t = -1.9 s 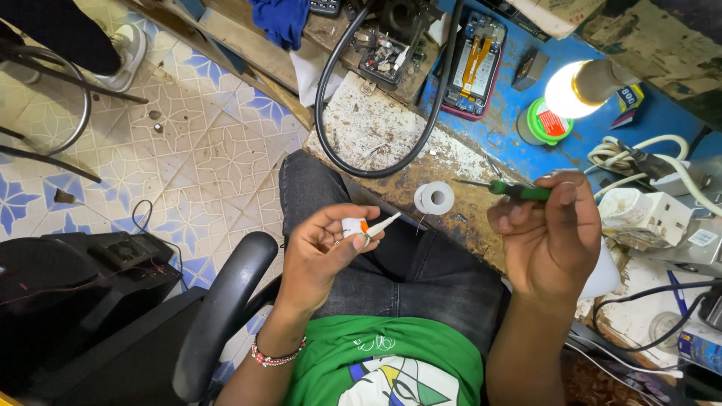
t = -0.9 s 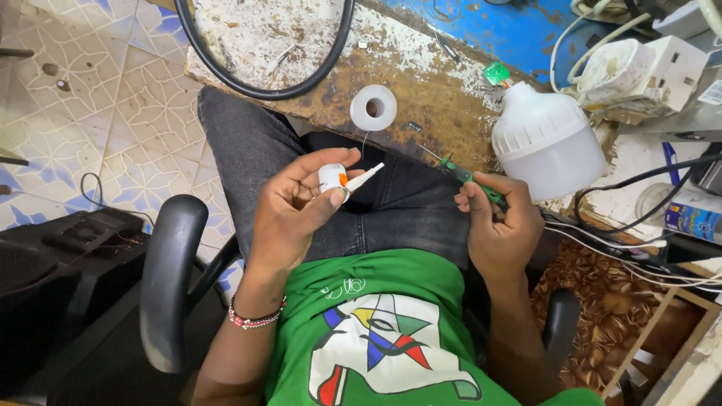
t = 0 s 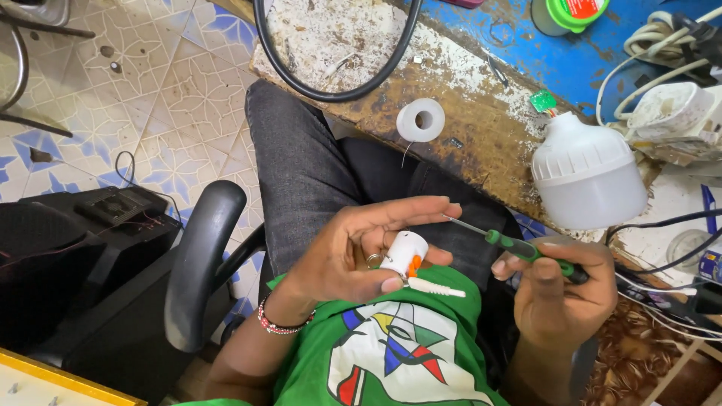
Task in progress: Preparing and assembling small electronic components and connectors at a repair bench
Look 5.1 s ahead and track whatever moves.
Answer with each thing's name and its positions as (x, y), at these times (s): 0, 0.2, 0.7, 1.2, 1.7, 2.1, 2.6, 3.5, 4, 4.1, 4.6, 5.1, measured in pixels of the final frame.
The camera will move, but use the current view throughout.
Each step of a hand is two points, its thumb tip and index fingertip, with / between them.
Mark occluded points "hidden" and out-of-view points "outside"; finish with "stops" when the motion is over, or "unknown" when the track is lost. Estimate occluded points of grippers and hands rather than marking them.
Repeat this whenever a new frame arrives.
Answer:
small white device with orange buttons and antenna: (405, 255) (404, 255) (410, 247) (404, 238) (382, 215) (376, 229) (378, 244) (358, 200) (356, 203) (355, 203) (352, 222) (335, 231)
green and black screwdriver: (517, 247) (516, 245) (512, 260) (516, 262) (500, 305) (494, 302) (515, 311) (469, 285) (458, 282) (456, 281) (461, 303) (417, 326)
left hand: (404, 283)/(440, 204) (405, 284)/(442, 212) (414, 273)/(441, 203) (409, 264)/(429, 183) (395, 237)/(395, 180) (389, 238)/(385, 191) (393, 245)/(388, 203) (368, 219)/(369, 164) (373, 224)/(362, 163) (375, 224)/(362, 166) (377, 237)/(351, 181) (358, 258)/(324, 197)
right hand: (545, 260)/(543, 253) (542, 258)/(543, 252) (530, 273)/(537, 263) (534, 274)/(550, 273) (521, 326)/(545, 320) (516, 325)/(540, 317) (563, 393)/(557, 320) (484, 316)/(505, 307) (476, 316)/(498, 303) (473, 316)/(495, 302) (483, 339)/(503, 316) (444, 394)/(454, 349)

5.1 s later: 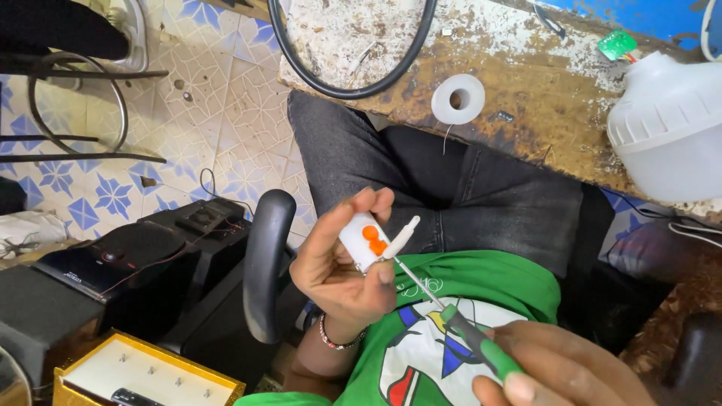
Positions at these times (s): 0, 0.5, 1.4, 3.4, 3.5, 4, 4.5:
small white device with orange buttons and antenna: (364, 240) (358, 245) (355, 263) (361, 268) (362, 267) (365, 264) (363, 256)
green and black screwdriver: (466, 330) (470, 329) (473, 340) (482, 339) (482, 338) (482, 338) (488, 327)
left hand: (390, 266)/(352, 206) (383, 266)/(340, 210) (380, 284)/(341, 233) (384, 290)/(346, 240) (382, 291)/(344, 243) (387, 283)/(351, 233) (388, 279)/(349, 228)
right hand: (501, 403)/(508, 357) outside/(513, 344) (538, 354)/(506, 326) (526, 405)/(524, 329) (529, 402)/(514, 329) (517, 384)/(512, 330) outside/(543, 330)

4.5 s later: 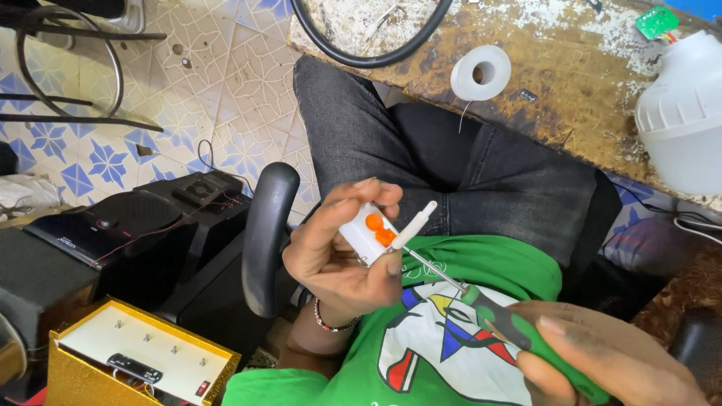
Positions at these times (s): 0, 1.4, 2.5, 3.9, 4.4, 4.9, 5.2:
small white device with orange buttons and antenna: (370, 232) (373, 264) (382, 276) (392, 272) (388, 249) (439, 219) (447, 221)
green and black screwdriver: (491, 311) (509, 347) (500, 306) (519, 314) (522, 317) (564, 311) (559, 279)
left hand: (396, 256)/(357, 202) (396, 294)/(350, 235) (407, 283)/(366, 252) (418, 283)/(373, 239) (414, 280)/(381, 209) (460, 250)/(442, 173) (468, 255)/(452, 176)
right hand: (544, 403)/(548, 316) (563, 381)/(525, 338) (522, 351)/(500, 278) (534, 332)/(528, 285) (539, 337)/(540, 285) (475, 261)/(483, 242) (477, 252)/(492, 239)

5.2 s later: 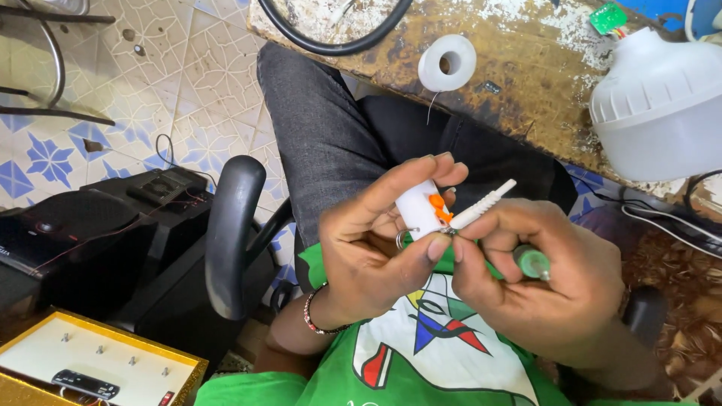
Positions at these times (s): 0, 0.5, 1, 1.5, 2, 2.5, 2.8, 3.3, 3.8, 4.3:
small white device with orange buttons and antenna: (423, 210) (427, 214) (426, 208) (424, 204) (424, 189) (425, 192) (428, 171) (521, 63) (421, 93) (365, 122)
green and black screwdriver: (534, 264) (502, 289) (513, 274) (513, 265) (528, 263) (503, 255) (519, 222) (615, 84) (543, 94) (616, 204)
left hand: (445, 244)/(428, 164) (450, 247)/(431, 168) (444, 241)/(433, 163) (444, 235)/(431, 159) (438, 220)/(433, 148) (442, 220)/(437, 148) (442, 195)/(440, 131) (540, 75)/(528, 22) (433, 102)/(421, 58) (380, 138)/(364, 83)
right hand: (454, 240)/(468, 227) (454, 246)/(470, 256) (449, 241)/(471, 266) (451, 232)/(463, 245) (454, 220)/(470, 210) (447, 219)/(460, 245) (456, 200)/(470, 190) (562, 69)/(552, 84) (530, 97)/(526, 84) (602, 233)/(631, 196)

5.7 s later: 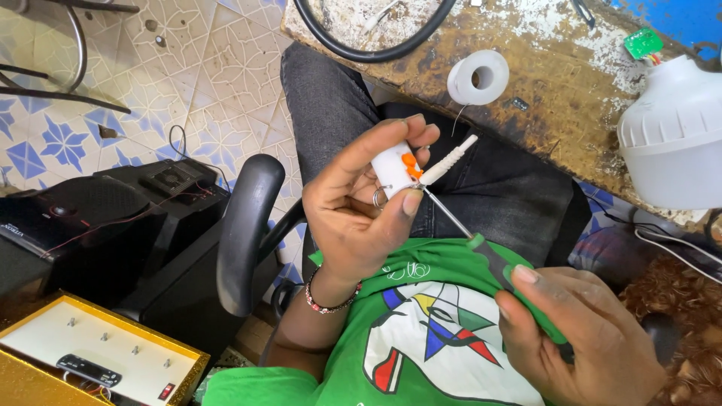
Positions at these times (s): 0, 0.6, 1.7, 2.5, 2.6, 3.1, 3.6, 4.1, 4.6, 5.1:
small white device with orange buttons and antenna: (397, 170) (399, 173) (406, 204) (387, 205) (384, 202) (383, 191) (378, 188) (382, 200) (384, 211) (381, 208)
green and black screwdriver: (493, 259) (492, 257) (499, 247) (472, 244) (456, 232) (472, 225) (468, 217) (474, 249) (498, 285) (535, 294)
left hand: (417, 192)/(399, 128) (420, 194)/(402, 135) (431, 204)/(408, 165) (418, 208)/(383, 167) (417, 206)/(379, 166) (413, 193)/(381, 150) (409, 185)/(377, 147) (415, 206)/(380, 150) (407, 254)/(405, 149) (390, 253)/(417, 163)
right hand: (504, 302)/(521, 265) (503, 298)/(517, 268) (516, 266)/(489, 225) (489, 273)/(480, 228) (490, 274)/(474, 238) (489, 252)/(478, 212) (492, 239)/(457, 201) (480, 277)/(488, 240) (511, 328)/(505, 261) (520, 316)/(536, 254)

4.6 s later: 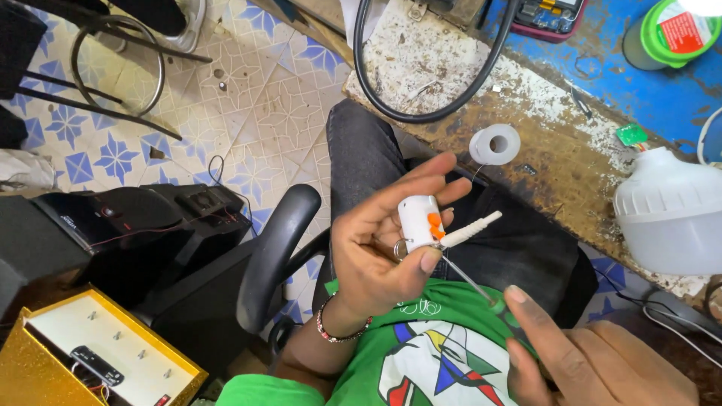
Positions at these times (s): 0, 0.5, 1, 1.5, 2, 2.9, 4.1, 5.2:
small white device with orange buttons and antenna: (421, 222) (419, 220) (416, 227) (416, 236) (416, 240) (470, 258) (452, 239) (452, 238)
green and black screwdriver: (504, 314) (538, 332) (517, 324) (507, 314) (503, 312) (488, 275) (489, 269) (470, 250)
left hand: (437, 252)/(439, 182) (425, 248)/(447, 194) (425, 256)/(441, 194) (436, 266)/(440, 195) (442, 266)/(438, 196) (477, 267)/(477, 251) (458, 245)/(455, 231) (458, 243)/(455, 230)
right hand: (514, 357)/(511, 290) (523, 350)/(540, 296) (526, 368)/(529, 305) (528, 360)/(519, 303) (527, 353)/(516, 302) (532, 311)/(495, 279) (493, 277)/(479, 257) (490, 274)/(478, 256)

